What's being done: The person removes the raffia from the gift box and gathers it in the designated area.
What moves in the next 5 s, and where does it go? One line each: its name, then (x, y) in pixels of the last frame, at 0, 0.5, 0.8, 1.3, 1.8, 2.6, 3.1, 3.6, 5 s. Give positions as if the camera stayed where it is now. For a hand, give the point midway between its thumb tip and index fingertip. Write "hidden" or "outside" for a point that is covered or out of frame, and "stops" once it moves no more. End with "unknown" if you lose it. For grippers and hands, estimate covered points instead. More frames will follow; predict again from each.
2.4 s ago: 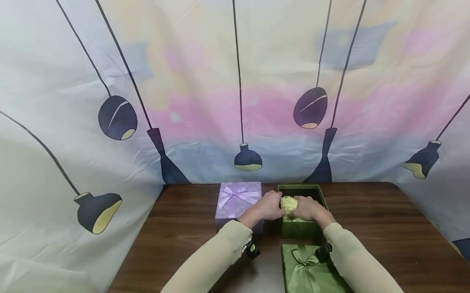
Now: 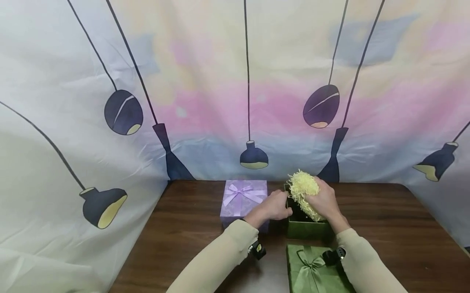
bundle of yellow raffia: (304, 192) (305, 191) (308, 190) (311, 187) (317, 186) (334, 183) (348, 186) (355, 192) (359, 209)
right hand: (301, 188) (302, 186) (304, 185) (306, 181) (313, 179) (333, 172) (346, 178) (353, 183) (359, 199)

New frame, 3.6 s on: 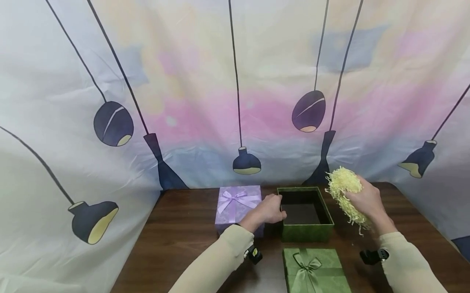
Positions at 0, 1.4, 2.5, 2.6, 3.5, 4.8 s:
bundle of yellow raffia: (345, 191) (350, 207) (344, 211) (344, 211) (342, 216) (341, 217)
right hand: (343, 183) (349, 198) (341, 205) (341, 206) (337, 212) (333, 213)

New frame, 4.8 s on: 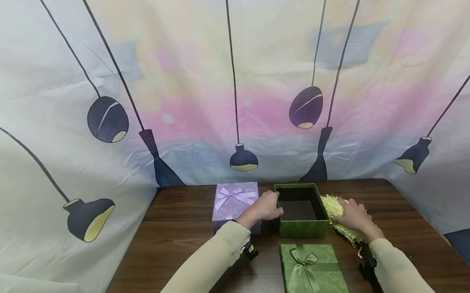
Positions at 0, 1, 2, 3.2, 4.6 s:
bundle of yellow raffia: (337, 213) (337, 213) (345, 220) (352, 217) (352, 217)
left hand: (275, 201) (275, 201) (276, 202) (257, 200) (224, 202)
right hand: (329, 209) (329, 210) (330, 205) (311, 188) (270, 190)

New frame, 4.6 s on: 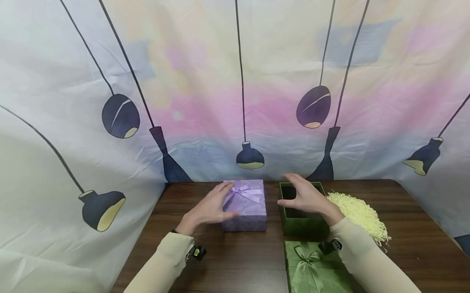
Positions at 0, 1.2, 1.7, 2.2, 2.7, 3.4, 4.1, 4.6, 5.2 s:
left hand: (230, 199) (223, 201) (222, 204) (222, 204) (220, 203) stops
right hand: (275, 188) (256, 197) (252, 203) (252, 204) (250, 202) (251, 200) (253, 197) stops

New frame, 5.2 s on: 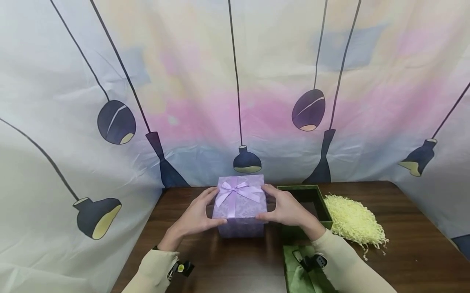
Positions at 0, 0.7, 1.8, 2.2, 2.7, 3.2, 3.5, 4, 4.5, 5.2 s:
purple gift box lid with bow: (240, 197) (240, 200) (241, 212) (241, 219) (242, 225) (243, 232) (243, 236) (243, 241) (244, 248) (242, 254)
left hand: (217, 204) (216, 207) (217, 220) (216, 228) (218, 235) (218, 243) (217, 248) (218, 253) (218, 259) (218, 265)
right hand: (253, 201) (257, 205) (259, 218) (259, 226) (260, 232) (260, 239) (260, 244) (260, 251) (260, 257) (259, 264)

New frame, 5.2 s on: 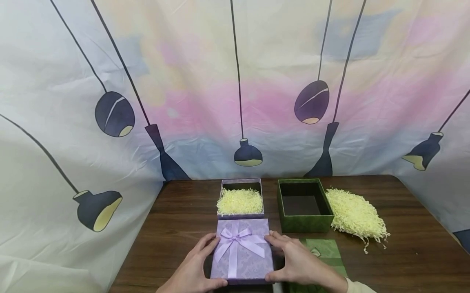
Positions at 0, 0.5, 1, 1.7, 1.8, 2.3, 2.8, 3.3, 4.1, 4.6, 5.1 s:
purple gift box lid with bow: (242, 248) (241, 251) (243, 253) (241, 254) (241, 255) (241, 256) stops
left hand: (219, 259) (219, 261) (220, 264) (219, 265) (219, 265) (219, 267) (219, 268) (221, 269) stops
right hand: (259, 258) (257, 260) (257, 264) (255, 265) (255, 265) (254, 267) (254, 268) (254, 269) (258, 245) (258, 206) (254, 194)

